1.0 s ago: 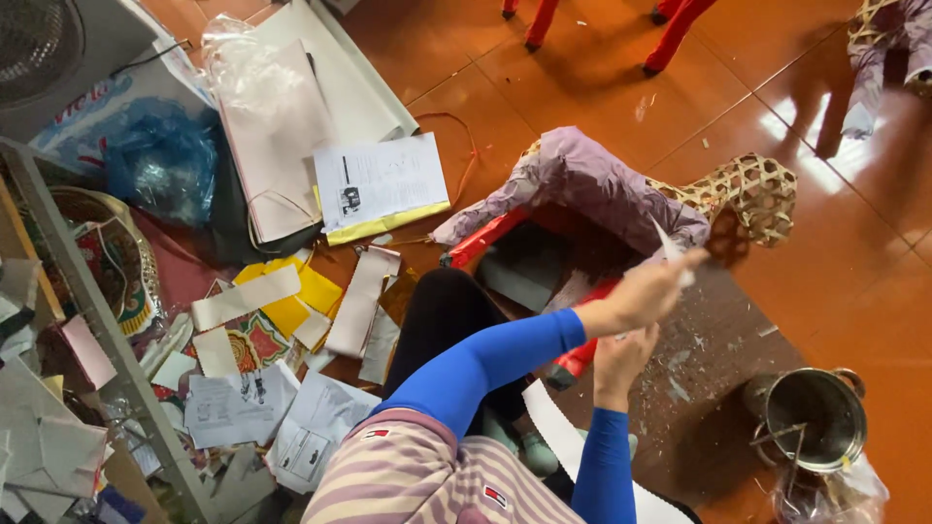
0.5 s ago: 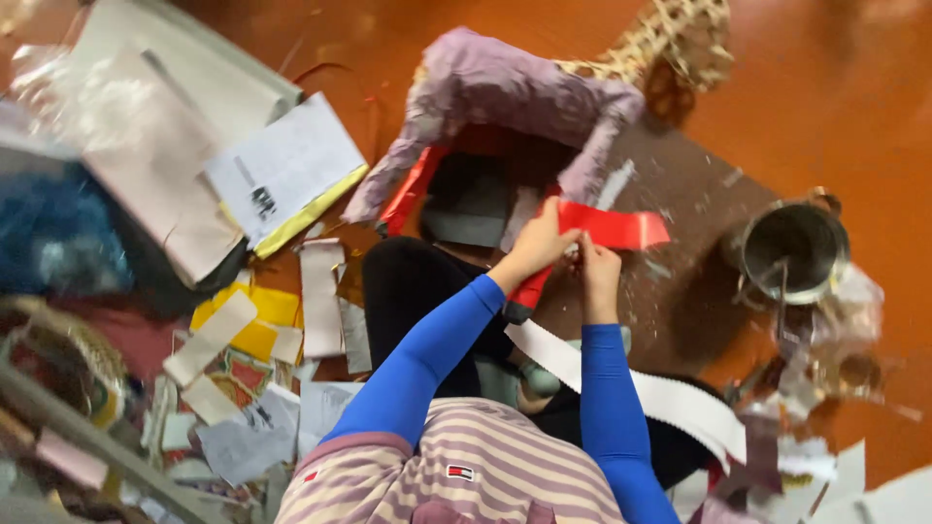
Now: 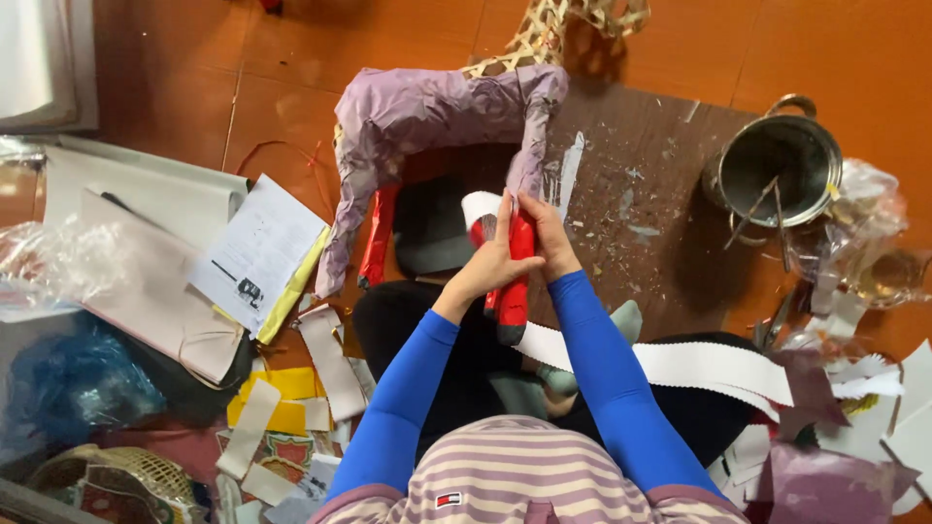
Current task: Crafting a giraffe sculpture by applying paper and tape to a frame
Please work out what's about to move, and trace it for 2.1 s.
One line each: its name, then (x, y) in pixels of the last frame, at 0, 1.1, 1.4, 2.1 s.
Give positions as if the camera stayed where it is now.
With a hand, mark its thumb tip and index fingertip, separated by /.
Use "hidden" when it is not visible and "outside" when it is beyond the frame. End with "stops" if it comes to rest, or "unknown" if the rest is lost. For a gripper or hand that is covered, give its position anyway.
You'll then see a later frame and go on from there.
red paper strip with white backing: (485, 215) (523, 190) (514, 204) (527, 164)
glue brush stick: (781, 221) (781, 221) (781, 221) (786, 188)
left hand: (544, 255)/(502, 185) (539, 209)/(514, 177) (514, 187)/(470, 167) (527, 166)/(517, 160)
right hand: (515, 195)/(515, 193) (525, 183)/(525, 181) (509, 172)/(513, 162) (754, 231)/(772, 212)

